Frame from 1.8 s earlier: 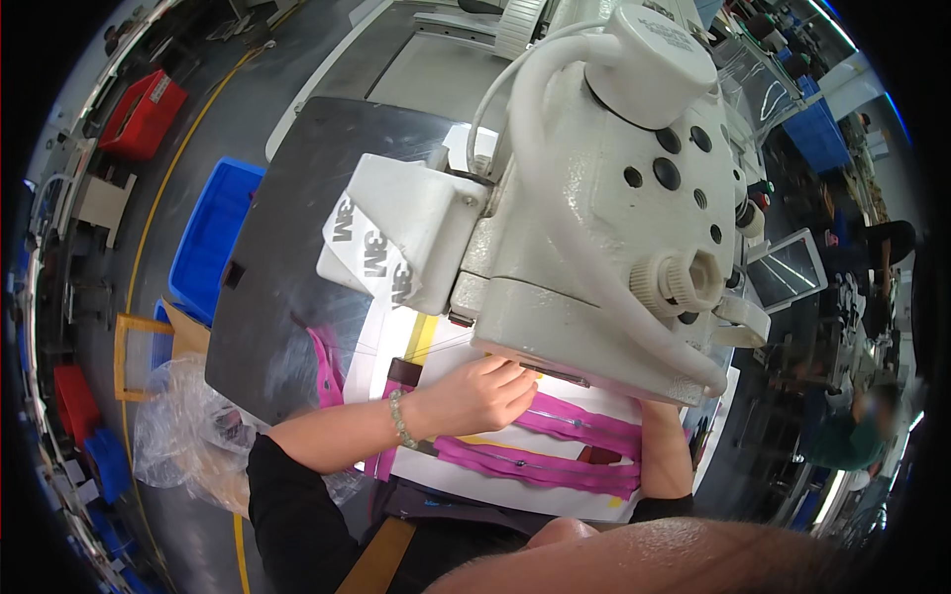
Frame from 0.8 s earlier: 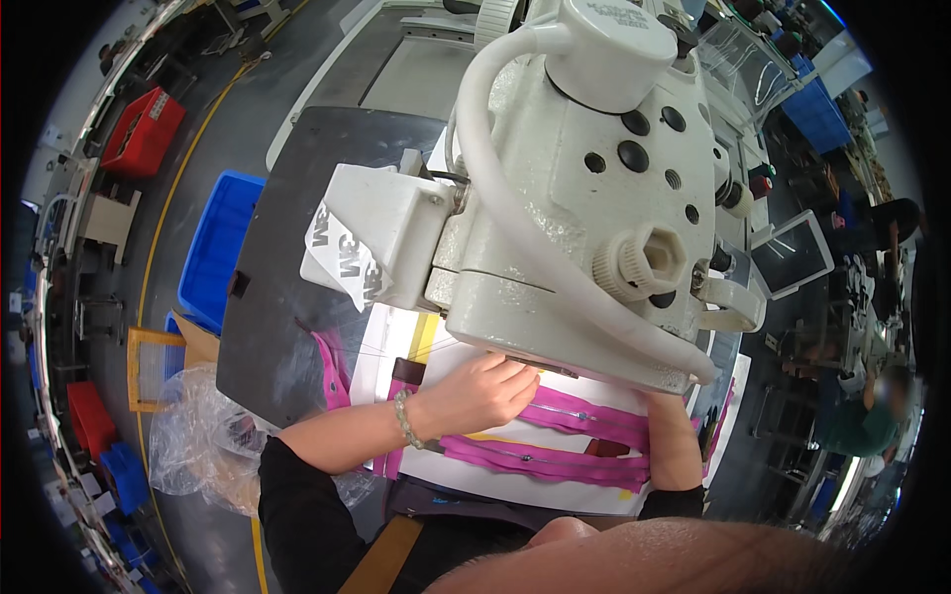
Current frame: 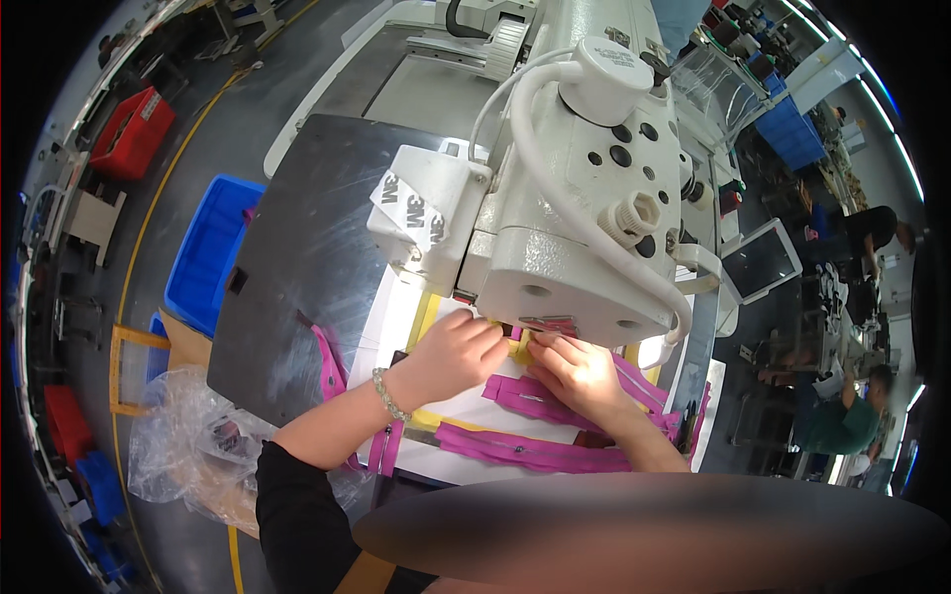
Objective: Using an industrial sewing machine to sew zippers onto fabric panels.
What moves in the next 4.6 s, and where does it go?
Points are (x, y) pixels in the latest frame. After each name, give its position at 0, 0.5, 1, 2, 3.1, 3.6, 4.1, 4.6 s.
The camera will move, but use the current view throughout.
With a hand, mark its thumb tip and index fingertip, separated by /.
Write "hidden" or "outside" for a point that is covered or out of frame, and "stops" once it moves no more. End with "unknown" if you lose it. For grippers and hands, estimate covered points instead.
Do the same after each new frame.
pink zipper with dark brown end tab: (627, 374) (627, 375) (627, 373) (604, 357) stops
left hand: (491, 355)/(494, 346) (487, 346)/(506, 327) (488, 350)/(506, 330) (487, 348)/(500, 330) (478, 338)/(500, 312) (474, 337)/(498, 312) (474, 336)/(494, 314) (457, 326)/(475, 301)
right hand: (539, 370)/(535, 349) (541, 366)/(536, 345) (541, 364)/(534, 344) (517, 358)/(518, 327) (515, 352)/(518, 322) (515, 354)/(519, 329) (513, 357)/(515, 329) (508, 359)/(515, 335)

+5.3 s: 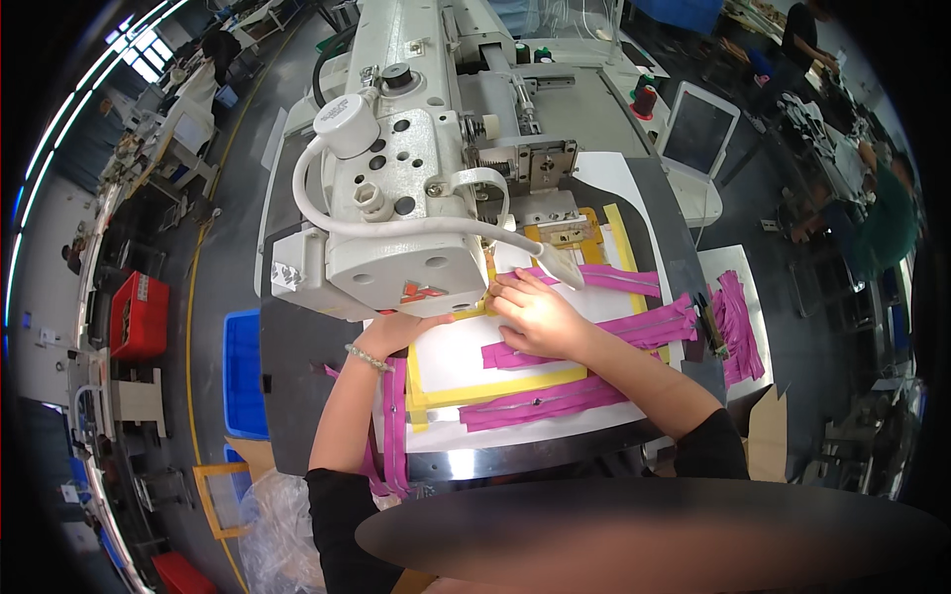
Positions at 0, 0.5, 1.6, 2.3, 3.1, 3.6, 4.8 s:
pink zipper with dark brown end tab: (585, 275) (584, 279) (559, 297) (601, 327) (560, 360) (503, 422) (474, 422)
left hand: (450, 320)/(448, 302) (454, 326)/(443, 297) (479, 342)/(453, 314) (483, 339)/(473, 326) (485, 331)/(484, 299) (462, 349)/(469, 349) (440, 353)/(443, 345)
right hand: (508, 327)/(502, 309) (508, 329)/(503, 313) (519, 283)/(530, 267) (546, 333)/(558, 332) (515, 333)/(544, 340) (496, 410)/(491, 413) (535, 378)/(523, 354)

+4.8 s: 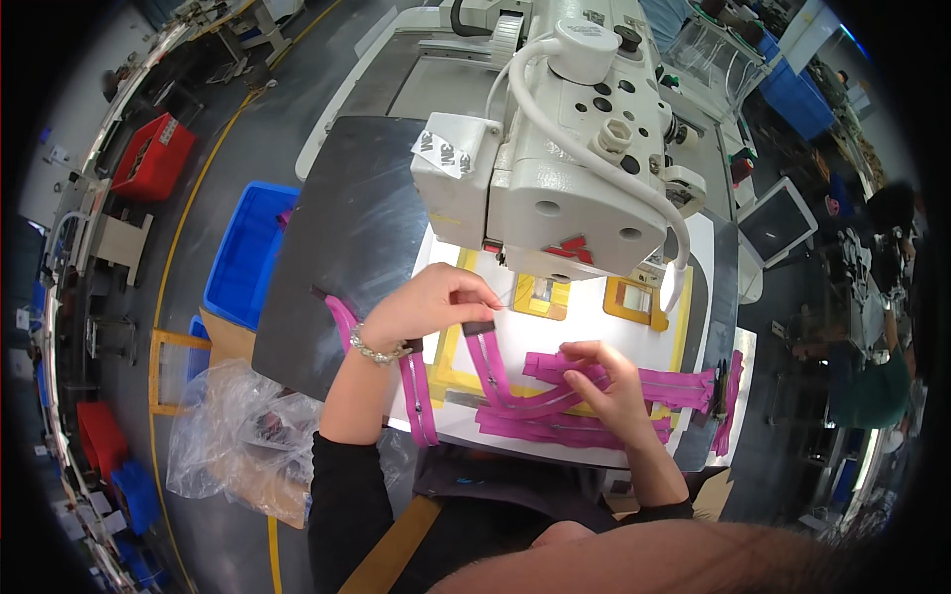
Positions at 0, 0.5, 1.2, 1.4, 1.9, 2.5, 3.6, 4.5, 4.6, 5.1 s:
pink zipper with dark brown end tab: (501, 398) (499, 363) (506, 370) (507, 368) (507, 377) stops
brown leather tab: hidden hidden hidden hidden hidden hidden hidden (445, 457) (501, 478) (532, 469)
left hand: (491, 315)/(495, 308) (447, 264)/(443, 252) (508, 322)/(499, 314) (513, 325)/(506, 317) (476, 305)/(470, 297) (278, 484)/(280, 475) (321, 402)/(314, 400) (435, 459)/(437, 450) (494, 471)/(507, 460) (523, 463)/(542, 456)
right hand: (569, 377)/(567, 349) (647, 360)/(655, 350) (628, 421)/(644, 396) (627, 421)/(640, 399) (629, 413)/(641, 401) (652, 386)/(655, 373) (646, 392)/(648, 377) (518, 456)/(511, 444) (516, 451)/(508, 443) (552, 457)/(547, 446)

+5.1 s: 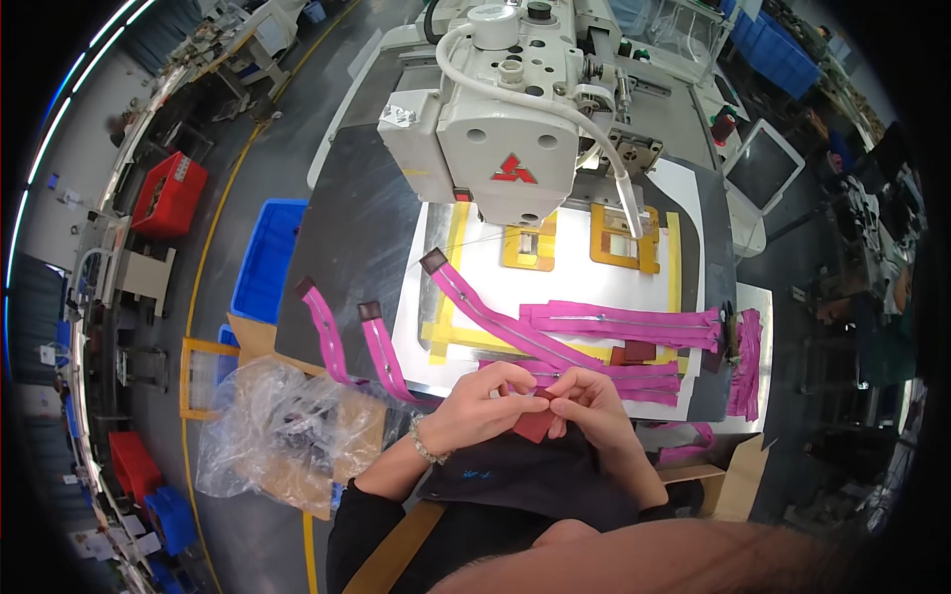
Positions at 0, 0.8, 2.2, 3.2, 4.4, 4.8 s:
brown leather tab: (535, 417) (549, 373) (531, 349) (523, 318) (532, 315) (534, 315)
left hand: (526, 412)/(541, 400) (544, 385)/(537, 379) (524, 363)/(523, 357) (518, 324)/(508, 325) (529, 320)/(511, 324) (532, 323)/(514, 329)
right hand: (554, 404)/(548, 395) (556, 378)/(555, 359) (546, 348)/(547, 343) (528, 327)/(528, 318) (541, 319)/(540, 315) (542, 321)/(541, 319)

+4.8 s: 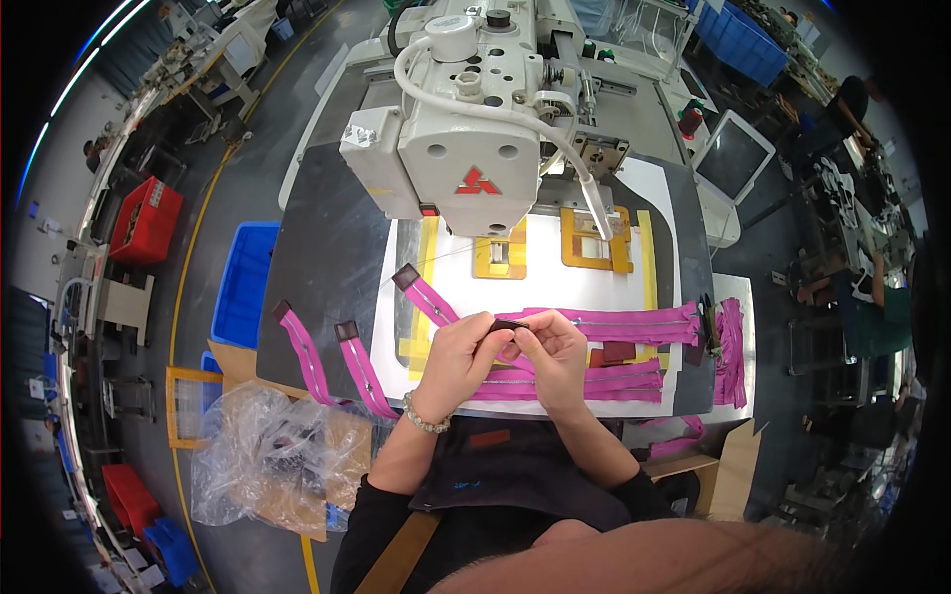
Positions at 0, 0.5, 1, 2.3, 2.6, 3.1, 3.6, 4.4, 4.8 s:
brown leather tab: (508, 325) (506, 323) (506, 331) (512, 333) (509, 327) (506, 260) (500, 250) stops
left hand: (507, 333)/(490, 341) (506, 328)/(485, 341) (507, 336)/(490, 346) (505, 328)/(501, 341) (505, 323)/(490, 339) (490, 280)/(480, 285) (496, 290)/(494, 259) (504, 285)/(494, 249) (499, 289)/(491, 248)
right hand: (518, 330)/(516, 328) (516, 330)/(514, 329) (515, 339)/(514, 339) (513, 342)/(520, 343) (512, 339)/(518, 346) (507, 263)/(517, 272) (502, 254)/(510, 267) (525, 274)/(527, 263) (533, 287)/(514, 259)

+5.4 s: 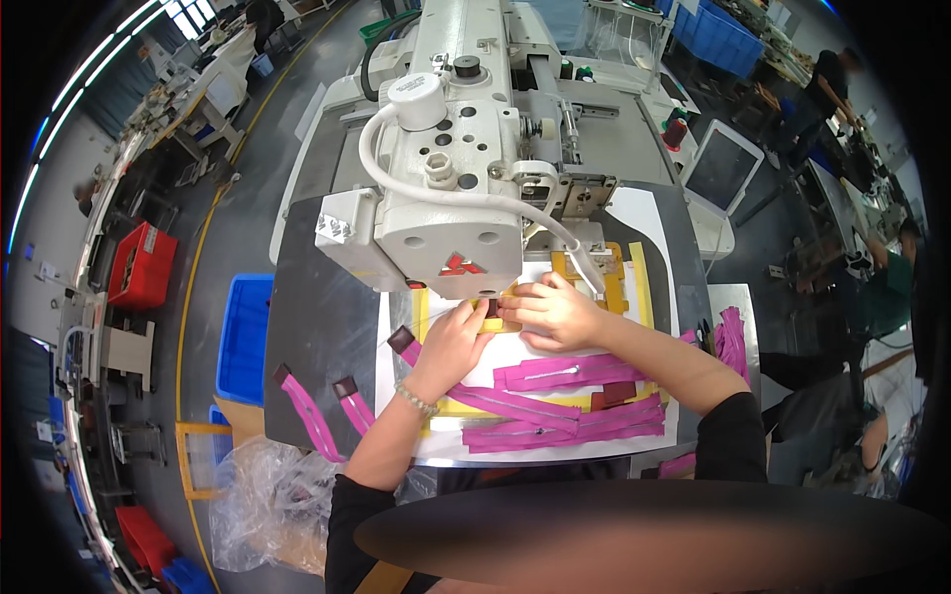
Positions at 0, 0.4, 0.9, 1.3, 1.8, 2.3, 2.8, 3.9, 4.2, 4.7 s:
pink zipper: (599, 368) (599, 368) (599, 368) (606, 366) (587, 309) (576, 299) (581, 305) (596, 309) stops
left hand: (493, 336)/(487, 300) (490, 344)/(485, 308) (489, 341)/(483, 307) (490, 341)/(485, 306) (490, 340)/(484, 305) (489, 340)/(483, 306) (489, 341)/(482, 305) (510, 360)/(514, 330) stops
right hand: (527, 336)/(505, 315) (537, 312)/(526, 303) (571, 377)/(567, 354) (580, 382)/(576, 365) (569, 298)/(574, 306) (549, 286)/(550, 286) (527, 272)/(528, 252) (553, 324)/(532, 316) (557, 323)/(536, 315) (561, 327)/(537, 321)

